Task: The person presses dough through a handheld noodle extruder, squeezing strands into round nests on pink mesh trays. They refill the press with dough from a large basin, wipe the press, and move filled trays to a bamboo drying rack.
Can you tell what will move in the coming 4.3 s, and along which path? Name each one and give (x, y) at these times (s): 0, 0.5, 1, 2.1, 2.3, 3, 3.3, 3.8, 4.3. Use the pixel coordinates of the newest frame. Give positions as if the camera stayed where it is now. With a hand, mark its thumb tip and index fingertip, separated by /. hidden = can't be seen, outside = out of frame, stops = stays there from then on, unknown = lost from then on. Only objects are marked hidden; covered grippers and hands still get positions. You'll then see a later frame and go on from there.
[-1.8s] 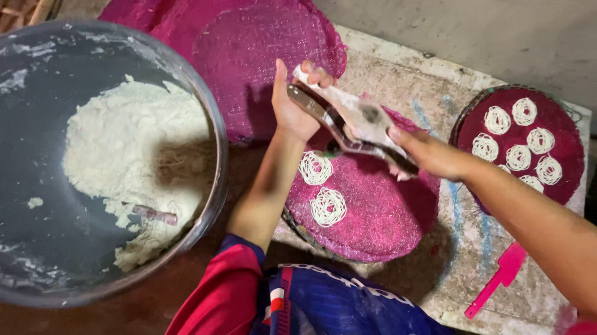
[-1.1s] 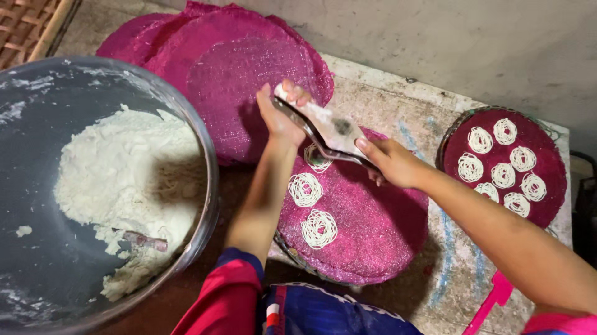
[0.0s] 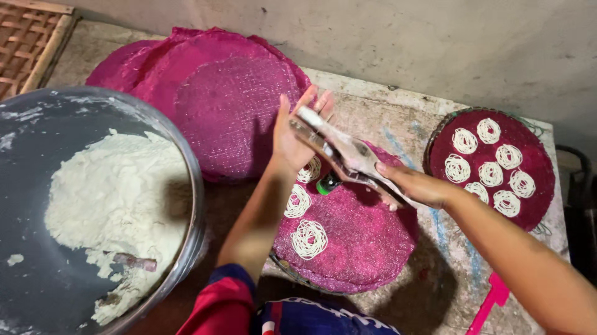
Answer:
handheld metal noodle press: (353, 160) (364, 141) (370, 129) (289, 246) outside (74, 280) outside outside outside
narrow dough-covered scooping spatula: (136, 262) (136, 262) (136, 262) hidden hidden hidden hidden (162, 237) (140, 311)
left hand: (282, 99)/(311, 101) (295, 84)/(312, 99) (303, 79)/(319, 91) (295, 273)/(310, 243) outside (60, 313)/(90, 298) (30, 275)/(29, 256) outside outside
right hand: (384, 160)/(378, 187) (381, 147)/(387, 164) (390, 139)/(399, 150) (339, 278)/(349, 230) outside/(288, 312) (135, 208)/(92, 214) (140, 261)/(136, 244) (189, 236)/(166, 229) (140, 321)/(142, 311)

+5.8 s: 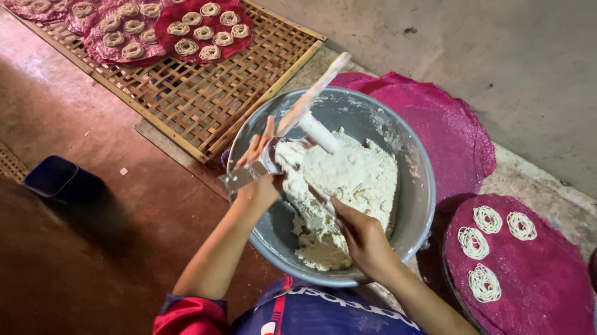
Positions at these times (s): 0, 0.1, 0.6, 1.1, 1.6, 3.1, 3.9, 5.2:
handheld metal noodle press: (278, 154) (279, 152) (312, 179) (306, 186) (309, 185) (514, 306) outside (596, 319)
narrow dough-covered scooping spatula: (323, 199) (334, 198) (356, 195) (336, 198) (328, 197) (322, 233) stops
left hand: (289, 167)/(277, 126) (291, 171)/(272, 119) (303, 174)/(302, 137) (317, 204)/(315, 163) (309, 190)/(317, 151) (476, 318)/(475, 288) (586, 291)/outside (533, 231)/(549, 251)
right hand: (343, 213)/(336, 187) (343, 218)/(334, 195) (365, 206)/(354, 199) (372, 215)/(350, 194) (367, 215)/(353, 195) outside outside outside

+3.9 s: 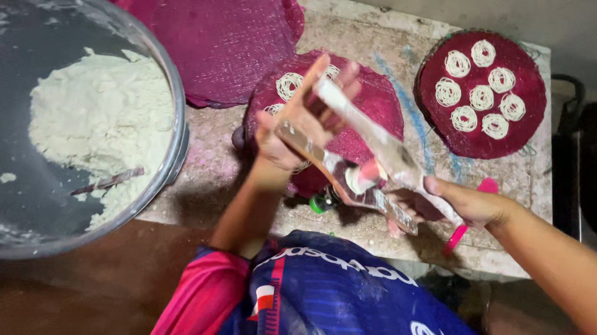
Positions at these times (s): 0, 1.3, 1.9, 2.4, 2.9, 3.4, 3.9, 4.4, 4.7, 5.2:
handheld metal noodle press: (378, 175) (378, 140) (389, 138) (343, 102) (343, 103) (356, 94) (367, 101) (371, 85) (371, 74) (382, 76)
left hand: (270, 127)/(325, 67) (307, 77)/(324, 92) (314, 112)/(318, 101) (253, 40)/(274, 46) (257, 47)/(279, 53) (315, 73)/(328, 91) (281, 45)/(321, 36) (297, 21)/(317, 36) (295, 10)/(316, 27) (323, 27)/(350, 29)
right hand: (437, 175)/(395, 185) (415, 156)/(410, 184) (420, 153)/(397, 176) (379, 110)/(380, 141) (373, 107)/(379, 141) (381, 101)/(382, 124) (399, 108)/(386, 142) (400, 87)/(401, 118) (397, 80)/(398, 106) (408, 80)/(410, 106)

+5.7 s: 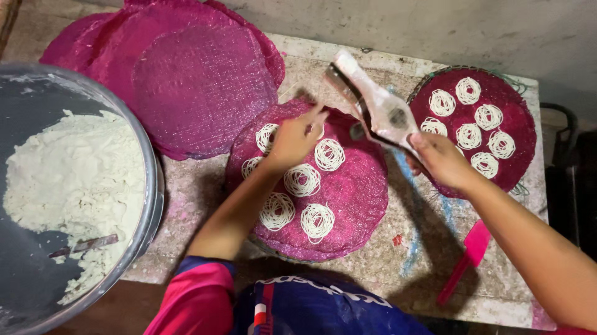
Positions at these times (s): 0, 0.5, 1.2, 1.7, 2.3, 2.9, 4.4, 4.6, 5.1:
handheld metal noodle press: (387, 119) (375, 116) (388, 107) (397, 98) (243, 293) (2, 276) outside outside outside
narrow dough-covered scooping spatula: (85, 246) (85, 246) (85, 246) (85, 246) hidden hidden hidden hidden (94, 256)
left hand: (326, 119)/(322, 100) (304, 51)/(321, 72) (316, 50)/(334, 64) (358, 93)/(359, 93) (264, 308)/(267, 298) outside/(25, 284) outside outside outside
right hand: (411, 136)/(404, 157) (405, 126)/(406, 140) (411, 119)/(423, 134) (417, 117)/(422, 121) (312, 314)/(311, 248) (81, 223)/(56, 223) (115, 228)/(121, 222) (137, 220)/(137, 211) (87, 265)/(89, 256)

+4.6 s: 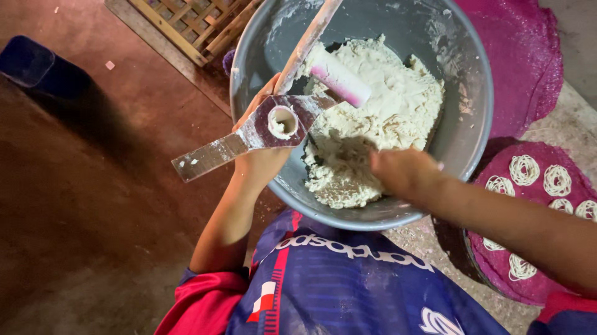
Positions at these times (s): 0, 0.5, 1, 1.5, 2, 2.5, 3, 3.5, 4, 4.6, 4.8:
handheld metal noodle press: (283, 121) (276, 111) (331, 130) (289, 103) (286, 105) (337, 133) (313, 123) (318, 123) (289, 80) (270, 31) (360, 98)
narrow dough-covered scooping spatula: hidden (342, 180) (361, 130) (375, 155) (364, 201) (389, 128) (349, 134) (344, 134) (340, 136) (345, 147) (352, 166)
left hand: (307, 117)/(282, 74) (300, 110)/(286, 74) (344, 147)/(343, 105) (300, 112)/(290, 67) (301, 110)/(288, 69) (347, 142)/(350, 105) (325, 139)/(330, 99) (324, 142)/(335, 93) (306, 90)/(301, 40) (293, 57)/(286, 31) (342, 136)/(354, 122)
right hand: (382, 171)/(378, 161) (365, 193)/(356, 183) (405, 153)/(394, 144) (414, 172)/(393, 153) (397, 224)/(376, 197) (416, 149)/(404, 137) (397, 165)/(393, 154) (390, 162)/(384, 142) (369, 154)/(363, 120) (372, 169)/(361, 145) (466, 174)/(491, 109)

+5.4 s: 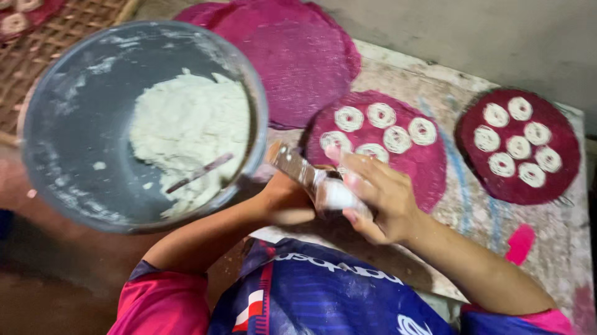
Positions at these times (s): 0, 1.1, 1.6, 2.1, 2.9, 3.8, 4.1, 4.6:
handheld metal noodle press: (331, 191) (445, 158) (455, 155) (452, 148) (477, 137) (480, 134) (482, 137) (523, 201)
left hand: (338, 209)/(351, 186) (390, 97)/(401, 104) (399, 96)/(412, 102) (410, 127)/(422, 151) (423, 78)/(437, 87) (436, 79)/(455, 88) (442, 116)/(443, 130) (325, 112)/(331, 102)
right hand: (349, 207)/(349, 164) (477, 170)/(465, 203) (478, 167)/(472, 198) (479, 164)/(467, 185) (502, 156)/(490, 184) (506, 150)/(495, 170) (510, 155)/(495, 165) (537, 227)/(502, 226)

